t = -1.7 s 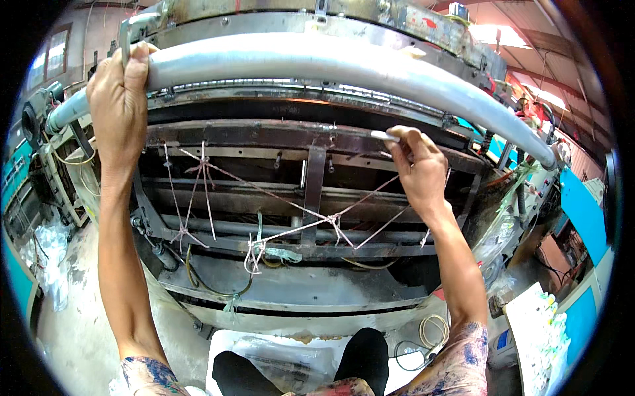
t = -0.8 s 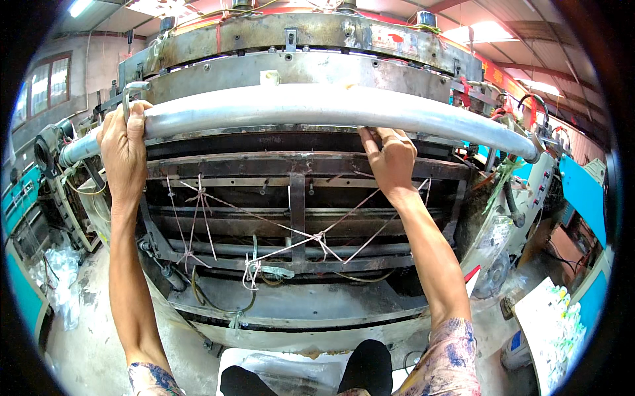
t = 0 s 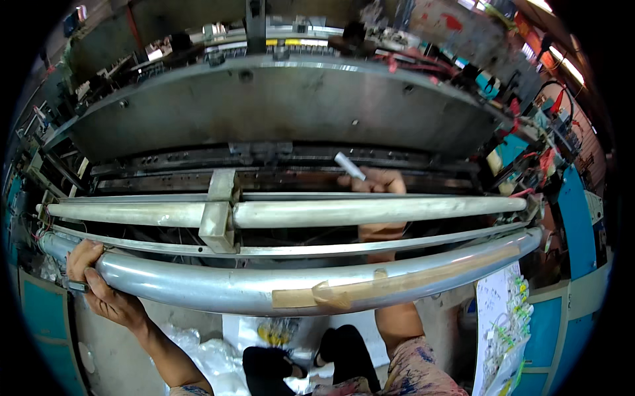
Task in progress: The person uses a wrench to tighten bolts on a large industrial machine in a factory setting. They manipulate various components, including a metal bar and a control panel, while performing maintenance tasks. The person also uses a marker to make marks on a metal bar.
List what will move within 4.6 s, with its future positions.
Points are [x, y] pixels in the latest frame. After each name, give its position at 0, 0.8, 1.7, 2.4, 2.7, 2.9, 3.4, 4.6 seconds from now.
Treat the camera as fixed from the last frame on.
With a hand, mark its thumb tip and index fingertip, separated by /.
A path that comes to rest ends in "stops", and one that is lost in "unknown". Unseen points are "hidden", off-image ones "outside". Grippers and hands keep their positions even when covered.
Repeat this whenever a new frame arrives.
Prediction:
L-shaped metal hex wrench: [79, 287] [60, 294] [72, 299] [78, 279] [77, 274] [61, 272] [65, 277] [78, 278]
white cigarette-like stick: [350, 166] [352, 149] [353, 154] [354, 152] [354, 156] [361, 157] [341, 173] [502, 290]
left hand: [87, 274]/[94, 250] [68, 277]/[73, 248] [81, 282]/[88, 253] [84, 269]/[95, 248] [84, 268]/[94, 247] [71, 262]/[82, 234] [74, 268]/[84, 244] [87, 283]/[79, 282]
right hand: [357, 180]/[363, 172] [348, 166]/[357, 159] [356, 165]/[364, 164] [360, 167]/[366, 153] [363, 169]/[365, 160] [367, 179]/[372, 166] [357, 208]/[359, 193] [508, 289]/[504, 291]

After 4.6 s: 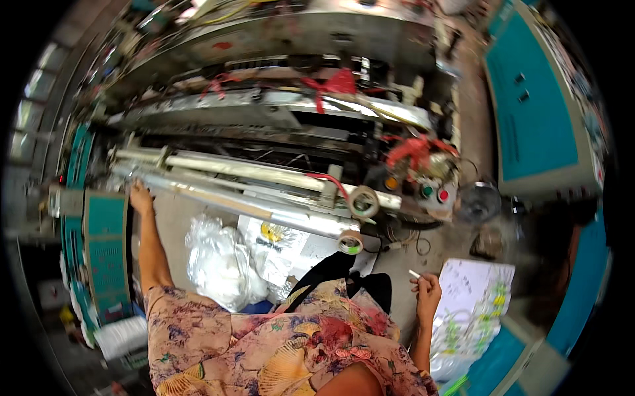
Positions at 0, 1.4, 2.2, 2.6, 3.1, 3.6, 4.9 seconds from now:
L-shaped metal hex wrench: [134, 180] [258, 320] [319, 328] [365, 276] [398, 258] [403, 268] [464, 194]
white cigarette-like stick: [416, 274] [270, 258] [401, 302] [471, 268] [509, 143] outside [229, 68]
left hand: [138, 182]/[134, 182] [259, 318]/[267, 319] [321, 318]/[327, 318] [369, 267]/[375, 262] [375, 243]/[380, 235] [392, 258]/[393, 256] [460, 186]/[460, 188]
right hand: [422, 277]/[420, 276] [269, 259]/[272, 264] [402, 305]/[404, 303] [471, 271]/[471, 272] [512, 147]/[509, 147] outside [231, 62]/[226, 68]

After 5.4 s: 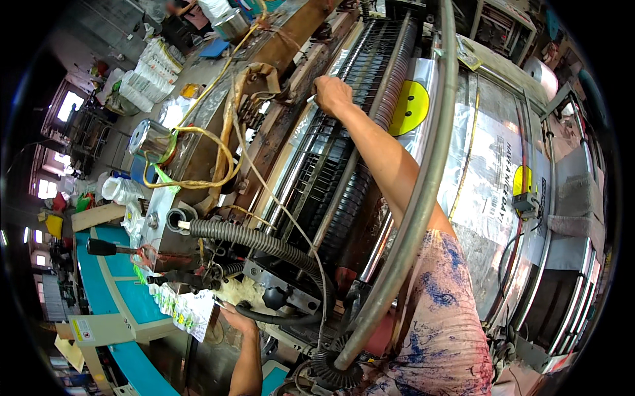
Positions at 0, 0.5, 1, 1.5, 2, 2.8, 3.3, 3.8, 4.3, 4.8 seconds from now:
white cigarette-like stick: [311, 98] [315, 96] [314, 104] [313, 114] hidden hidden hidden hidden hidden hidden
right hand: [324, 94]/[322, 92] [325, 90]/[325, 90] [330, 100]/[333, 93] [317, 113]/[319, 103] [329, 108]/[330, 102] [298, 155]/[294, 150] [299, 155]/[297, 148] [299, 161]/[303, 155] [288, 160]/[292, 152] [288, 164]/[293, 157]

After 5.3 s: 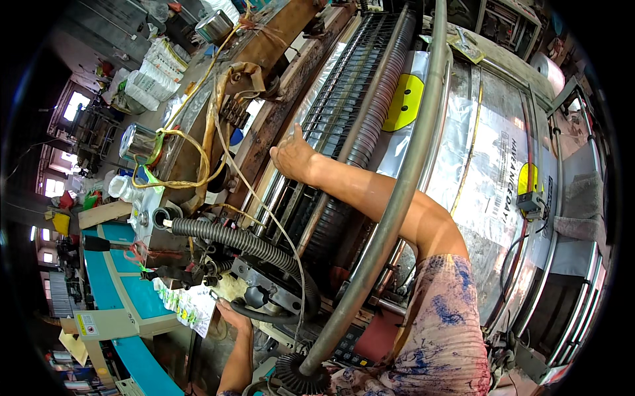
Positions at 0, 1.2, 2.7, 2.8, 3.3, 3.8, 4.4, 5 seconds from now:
white cigarette-like stick: hidden [302, 101] [317, 84] [321, 83] [303, 101] [303, 100] [331, 69] [459, 177]
right hand: [281, 158]/[285, 152] [311, 97]/[311, 92] [328, 85]/[331, 83] [329, 84]/[332, 83] [312, 99]/[312, 93] [314, 102]/[314, 94] [336, 69]/[340, 68] [470, 174]/[463, 168]

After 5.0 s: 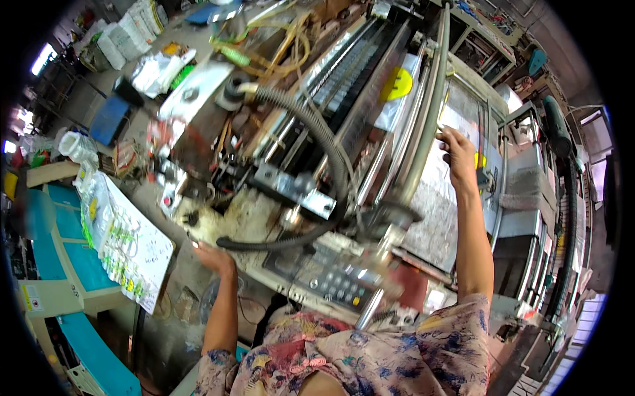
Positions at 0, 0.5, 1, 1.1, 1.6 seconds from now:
L-shaped metal hex wrench: [195, 245] [234, 282] [309, 288] [317, 289] [318, 284]
white cigarette-like stick: [440, 136] [323, 352] [362, 353] [368, 356] [357, 352]
left hand: [200, 242]/[196, 239] [238, 281]/[244, 278] [310, 286]/[316, 282] [309, 282]/[316, 278] [309, 278]/[316, 276]
right hand: [448, 134]/[442, 131] [330, 348]/[328, 350] [364, 351]/[364, 354] [369, 353]/[370, 356] [358, 351]/[357, 353]

